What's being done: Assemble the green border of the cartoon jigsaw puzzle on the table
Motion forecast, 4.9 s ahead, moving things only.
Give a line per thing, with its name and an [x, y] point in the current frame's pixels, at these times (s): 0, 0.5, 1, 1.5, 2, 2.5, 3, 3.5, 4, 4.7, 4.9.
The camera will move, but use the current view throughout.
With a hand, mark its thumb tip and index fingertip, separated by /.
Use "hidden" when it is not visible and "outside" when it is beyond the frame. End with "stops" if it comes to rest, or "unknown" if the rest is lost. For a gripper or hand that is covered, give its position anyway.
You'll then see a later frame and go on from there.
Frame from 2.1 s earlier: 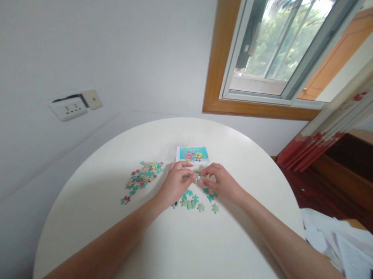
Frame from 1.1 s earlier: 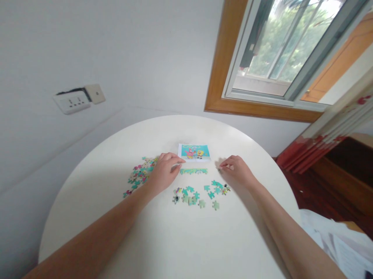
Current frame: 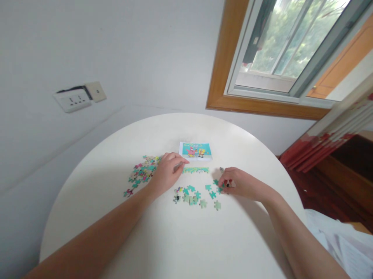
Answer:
right hand: [225, 191]/[219, 189] [219, 175]/[209, 171] [217, 173]/[208, 170] [214, 179]/[204, 175] [200, 203]/[195, 198] [199, 204]/[193, 200] [221, 180]/[214, 182] [240, 187]/[231, 187] [243, 186]/[233, 186] [223, 191]/[219, 190] [225, 191]/[219, 191]

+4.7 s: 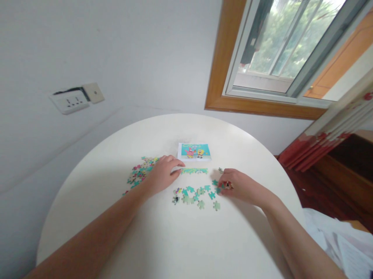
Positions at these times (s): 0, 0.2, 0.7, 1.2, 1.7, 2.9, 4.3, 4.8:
teal puzzle piece: [214, 183] [214, 183] [214, 183] [214, 183] [215, 184] [210, 168] stops
right hand: [222, 191]/[219, 190] [224, 192]/[218, 191] [222, 190]/[216, 189] [223, 189]/[218, 190] [221, 191]/[215, 189] [212, 167]/[211, 168] [212, 168]/[212, 169] [217, 170]/[213, 169]

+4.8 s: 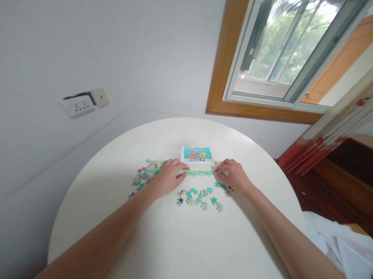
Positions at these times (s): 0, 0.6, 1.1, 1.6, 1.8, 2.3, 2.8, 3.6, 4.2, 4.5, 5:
light green puzzle piece: [204, 192] [204, 192] [204, 192] [204, 192] [204, 192] [208, 191] [211, 192] [221, 177] hidden hidden hidden
mint green puzzle piece: [191, 201] [191, 201] [191, 201] [191, 201] [191, 201] [191, 201] [193, 197] [196, 192] [196, 188] [196, 185] [200, 185]
left hand: [184, 174]/[189, 171] [185, 174]/[189, 171] [185, 174]/[190, 171] [185, 173]/[191, 171] [185, 174]/[191, 172] [184, 186]/[189, 184] [188, 202]/[193, 199] [197, 189]/[197, 194] [196, 185]/[194, 189] [196, 183]/[195, 187] [200, 183]/[199, 187]
right hand: [218, 172]/[215, 172] [215, 173]/[213, 173] [215, 172]/[213, 173] [217, 173]/[212, 172] [207, 191]/[203, 187] [213, 192]/[210, 192] [217, 192]/[213, 193] [227, 179]/[220, 181] [235, 192]/[230, 190] [231, 187]/[226, 189] [208, 186]/[203, 188]

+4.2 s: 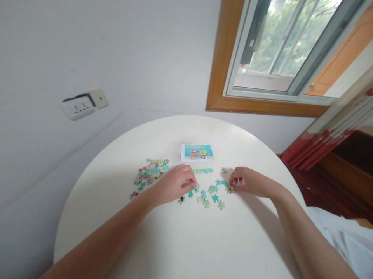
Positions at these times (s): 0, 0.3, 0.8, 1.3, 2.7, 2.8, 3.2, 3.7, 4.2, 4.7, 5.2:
mint green puzzle piece: [196, 186] [197, 183] [201, 183] [223, 168] hidden hidden hidden hidden hidden hidden hidden
green puzzle piece: [212, 189] [212, 189] [212, 189] [212, 189] [212, 189] [211, 190] [218, 189] [230, 181] [232, 176] hidden hidden
left hand: [196, 183]/[194, 187] [196, 181]/[195, 185] [200, 181]/[199, 185] [193, 176]/[198, 175] [185, 171]/[191, 171] stops
right hand: [236, 189]/[231, 188] [232, 184]/[227, 187] [209, 184]/[203, 186] [223, 166]/[221, 168] [216, 190]/[210, 188] [218, 189]/[212, 189] [224, 188]/[218, 188] [235, 179]/[231, 180] [235, 169]/[231, 169] [231, 170]/[226, 169] [230, 180]/[223, 178]

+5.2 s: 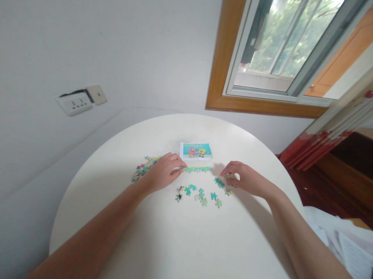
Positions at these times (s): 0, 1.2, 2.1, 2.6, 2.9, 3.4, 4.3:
turquoise puzzle piece: [192, 187] [192, 187] hidden hidden [192, 189] [194, 187] [220, 165]
left hand: [181, 169]/[186, 169] [172, 196]/[180, 188] [179, 190]/[182, 189] [182, 196]/[184, 188] [179, 200]/[185, 189] [184, 192]/[187, 187] [189, 172]/[195, 170]
right hand: [228, 178]/[221, 177] [205, 195]/[197, 193] [202, 192]/[191, 188] [191, 197]/[185, 187] [192, 195]/[188, 186] [199, 190]/[196, 186] [223, 164]/[219, 165]

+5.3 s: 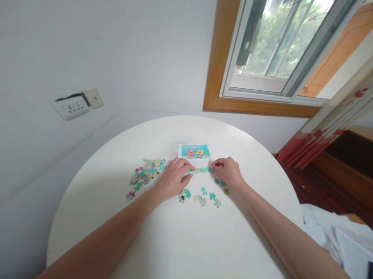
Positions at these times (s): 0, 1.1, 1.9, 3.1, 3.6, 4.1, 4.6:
turquoise puzzle piece: [210, 168] [228, 162] hidden hidden hidden hidden hidden
teal green puzzle piece: hidden [227, 178] [226, 177] [219, 163] [221, 165] [215, 167] [212, 170]
right hand: [214, 165]/[212, 167] [230, 162]/[228, 163] [230, 177]/[227, 177] [220, 163]/[221, 162] [222, 162]/[219, 162] [217, 165]/[215, 168] [213, 168]/[210, 170]

